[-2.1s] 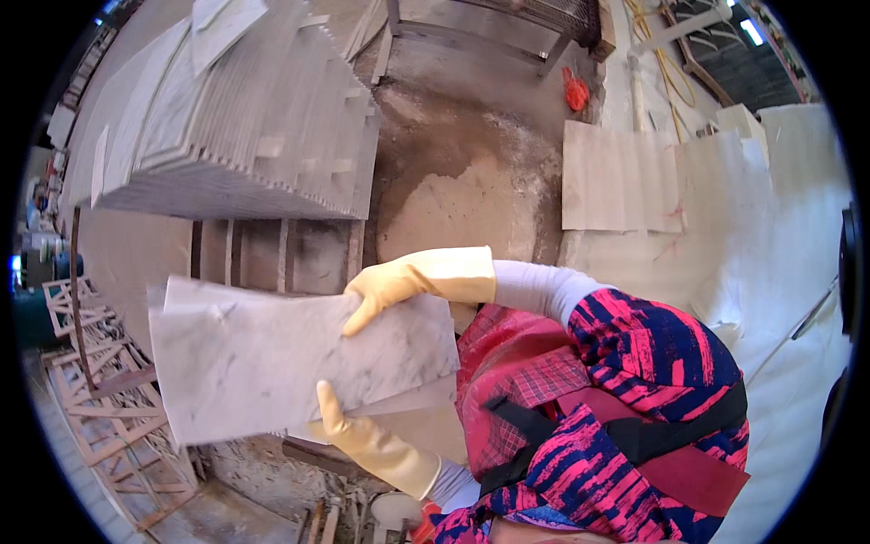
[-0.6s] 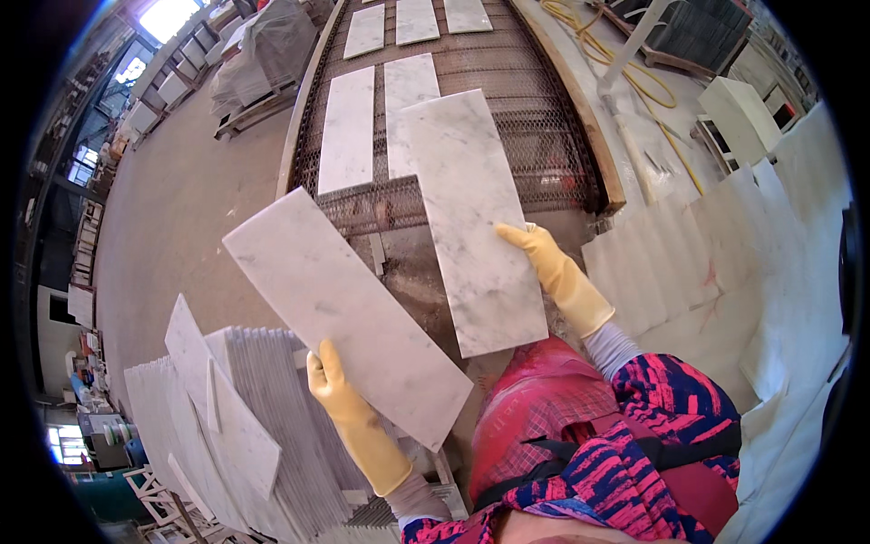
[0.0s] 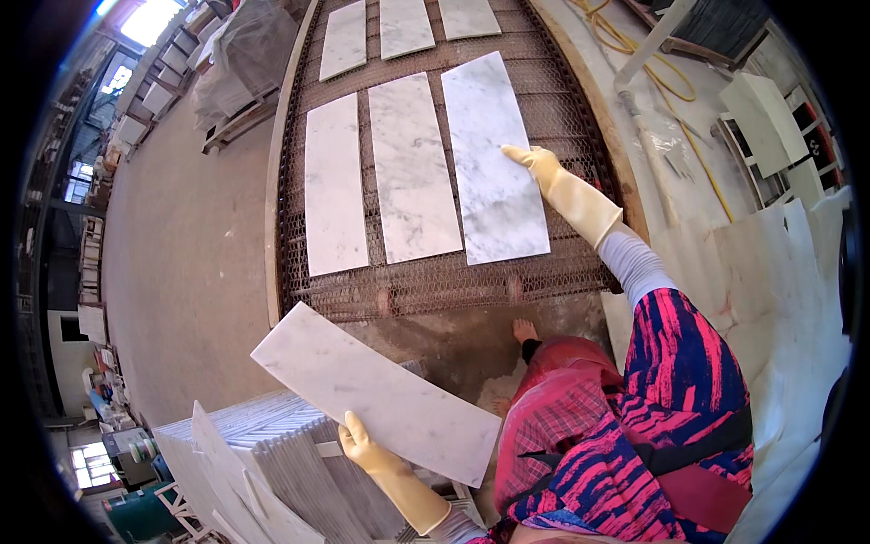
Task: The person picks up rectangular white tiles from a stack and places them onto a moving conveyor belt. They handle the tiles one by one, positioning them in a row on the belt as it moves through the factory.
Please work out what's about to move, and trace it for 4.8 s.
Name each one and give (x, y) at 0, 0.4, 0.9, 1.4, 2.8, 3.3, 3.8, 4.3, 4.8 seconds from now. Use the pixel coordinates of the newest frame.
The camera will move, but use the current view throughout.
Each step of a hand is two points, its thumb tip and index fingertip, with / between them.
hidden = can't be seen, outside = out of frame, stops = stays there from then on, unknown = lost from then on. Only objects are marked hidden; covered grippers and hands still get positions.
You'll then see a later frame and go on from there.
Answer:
white marble tile: (492, 156) (494, 174) (475, 173) (475, 173) (475, 173) (487, 126) (487, 125) (490, 134) (495, 140)
white marble tile: (374, 397) (376, 405) (376, 395) (374, 375) (391, 368) (391, 391) (388, 404) stops
left hand: (348, 414)/(356, 404) (349, 426)/(354, 414) (355, 419)/(363, 410) (354, 403)/(361, 388) (415, 456)/(419, 442) (431, 476)/(422, 470) (402, 498)/(429, 486) (412, 497)/(427, 485) (412, 493)/(427, 480)
right hand: (507, 154)/(504, 158) (508, 165)/(508, 171) (506, 177)/(505, 161) (404, 367)/(391, 370) (428, 319)/(428, 327) (443, 143)/(452, 137) (442, 136)/(452, 131) (448, 137)/(455, 136) (460, 142)/(466, 138)

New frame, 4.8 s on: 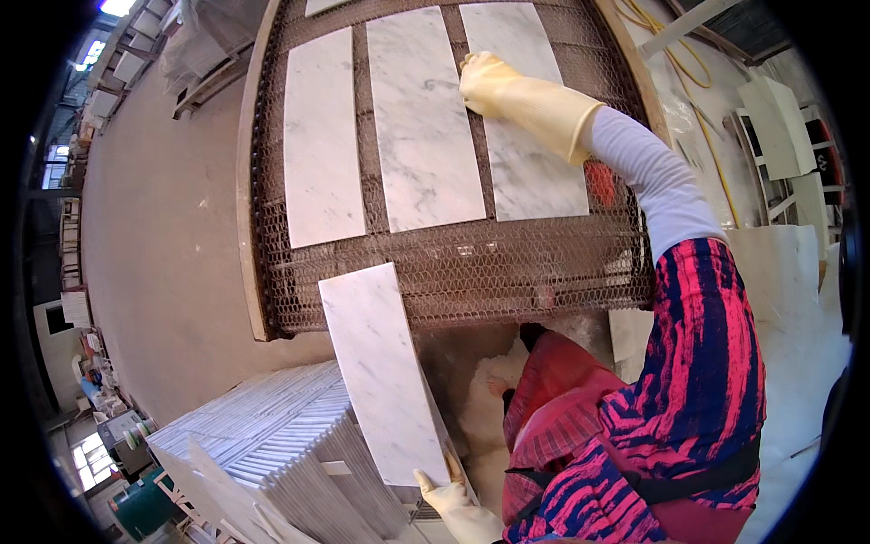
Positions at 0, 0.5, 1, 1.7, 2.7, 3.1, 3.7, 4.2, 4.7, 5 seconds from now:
white marble tile: (526, 106) (526, 107) (524, 103) (526, 113) (526, 113) (527, 93) (509, 80) (497, 68) stops
white marble tile: (383, 378) (379, 378) (388, 365) (377, 368) (376, 350) (371, 341) (368, 342) (376, 340) (389, 336) (368, 344)
left hand: (411, 475)/(424, 458) (406, 474)/(414, 460) (414, 464)/(419, 450) (401, 443)/(404, 428) (395, 429)/(403, 414) (392, 432)/(397, 422) (389, 435)/(401, 424) (396, 421)/(401, 412) (426, 404)/(433, 390) (386, 412)/(394, 399)
right hand: (473, 93)/(480, 89) (482, 101)/(481, 90) (482, 110)/(484, 96) (576, 363)/(573, 347) (519, 282)/(522, 253) (499, 187)/(500, 147) (498, 180)/(495, 138) (504, 309)/(494, 296) (502, 367)/(492, 356) (502, 382)/(494, 373)

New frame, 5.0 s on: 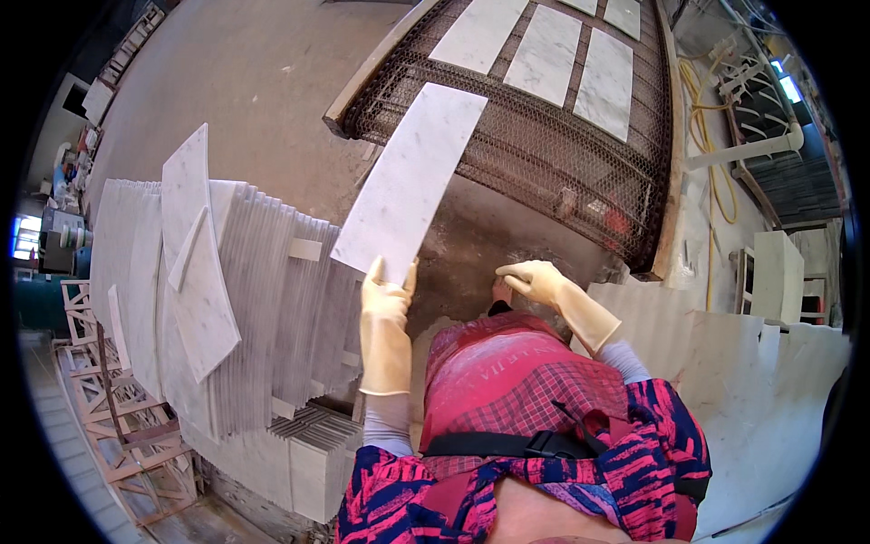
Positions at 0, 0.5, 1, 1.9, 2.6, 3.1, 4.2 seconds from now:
white marble tile: (411, 180) (417, 178) (416, 176) (417, 170) (419, 166) (420, 162) (421, 157)
left hand: (377, 259)/(391, 254) (388, 256)/(397, 252) (385, 253)/(394, 249) (384, 247)/(395, 245) (387, 246)/(398, 238) (388, 243)/(398, 235) (390, 241)/(403, 232)
right hand: (510, 280)/(502, 272) (532, 291)/(529, 286) (574, 317)/(567, 321) (573, 311)/(565, 312) (566, 314)/(560, 315) (560, 318)/(555, 322) (560, 317)/(555, 325)

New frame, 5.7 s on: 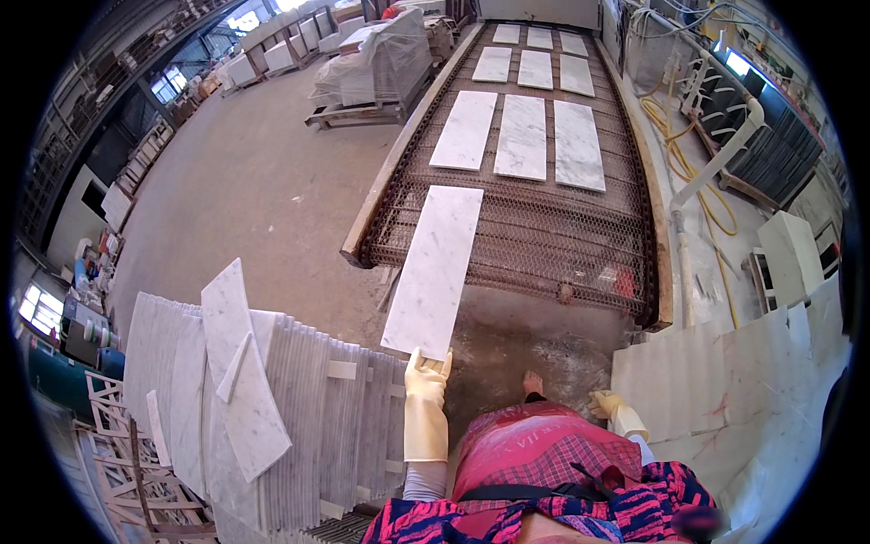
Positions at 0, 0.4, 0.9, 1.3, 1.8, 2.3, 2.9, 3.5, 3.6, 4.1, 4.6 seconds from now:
left hand: (413, 350)/(428, 342) (413, 348)/(428, 342) (412, 350)/(428, 342) (415, 346)/(429, 338) (414, 344)/(428, 335) (419, 342)/(432, 330) (393, 360)/(403, 349) (363, 426)/(379, 411) (360, 437)/(378, 424) (387, 519)/(398, 506) outside/(438, 542)
right hand: (593, 391)/(589, 396) (594, 391)/(589, 396) (589, 388)/(586, 392) (594, 390)/(590, 395) (592, 388)/(588, 393) (591, 380)/(586, 382) (417, 436)/(444, 436) (399, 518)/(421, 516) (394, 520)/(416, 519) (432, 475)/(434, 481) (512, 489)/(509, 492)

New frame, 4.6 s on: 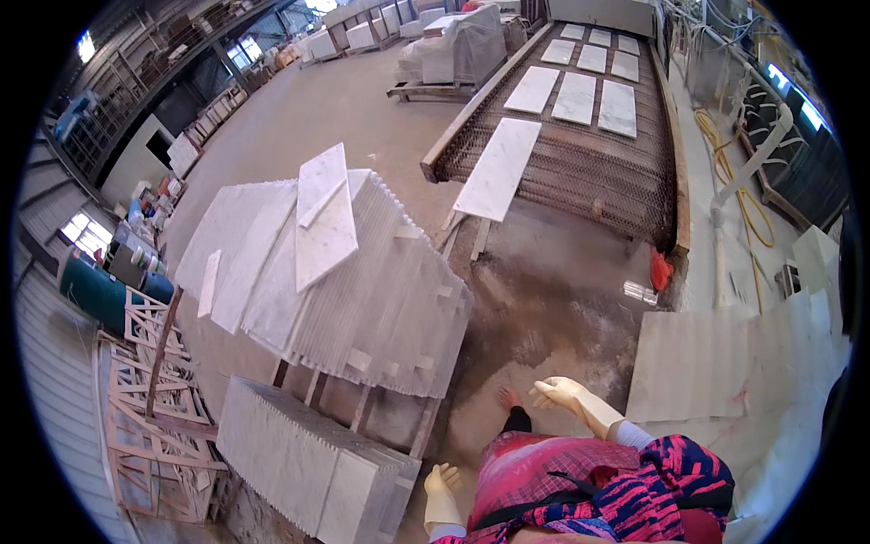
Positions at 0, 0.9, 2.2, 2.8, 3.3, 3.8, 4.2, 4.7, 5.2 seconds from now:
white marble tile: (349, 499) (349, 499) (349, 499) (349, 499) (352, 505) (362, 516) (369, 521) (377, 530) (404, 492)
left hand: (432, 468)/(444, 467) (408, 509)/(417, 507) outside outside outside outside outside outside (338, 511)/(350, 503)
right hand: (536, 383)/(532, 395) (485, 431)/(490, 433) (420, 481)/(430, 474) (389, 478)/(403, 470) (364, 465)/(379, 451) (380, 483)/(397, 474) (392, 486)/(418, 485) (394, 492)/(412, 494) (463, 470)/(478, 467)

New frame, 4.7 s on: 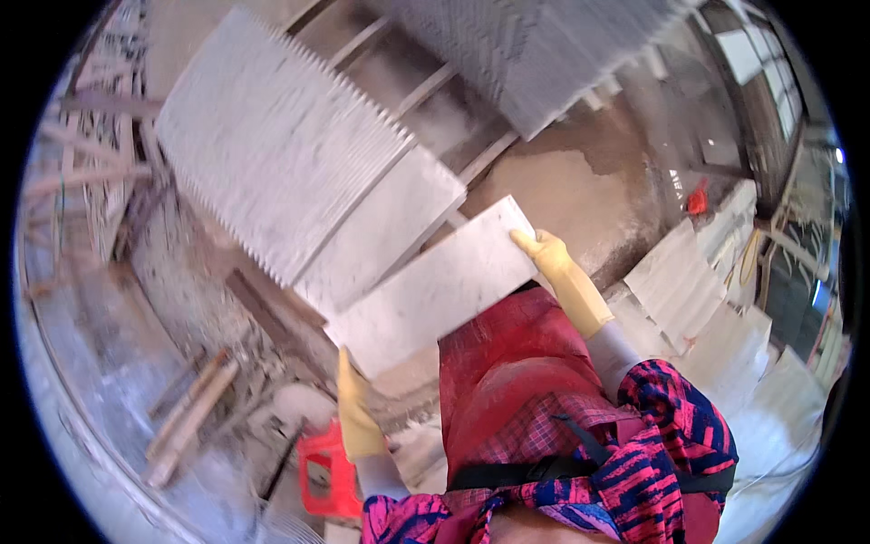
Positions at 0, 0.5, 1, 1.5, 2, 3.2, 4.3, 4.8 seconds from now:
white marble tile: (435, 288) (569, 242) (686, 223) (720, 171) (729, 137) (744, 113) (774, 139) (764, 124)
white marble tile: hidden (568, 246) (684, 227) (719, 174) (729, 140) (745, 113) (734, 102) (738, 102)
left hand: (356, 356)/(345, 345) (422, 248)/(432, 234) (575, 128)/(576, 157) (636, 80)/(632, 102) (661, 83)/(659, 94) (687, 81)/(691, 106) (711, 106)/(708, 114) (722, 120)/(717, 113)
right hand: (511, 234)/(517, 243) (658, 247)/(648, 248) (742, 259)/(729, 255) (767, 211)/(756, 212) (771, 154)/(760, 159) (761, 163)/(749, 162) (770, 163)/(755, 154) (763, 150)/(750, 141)

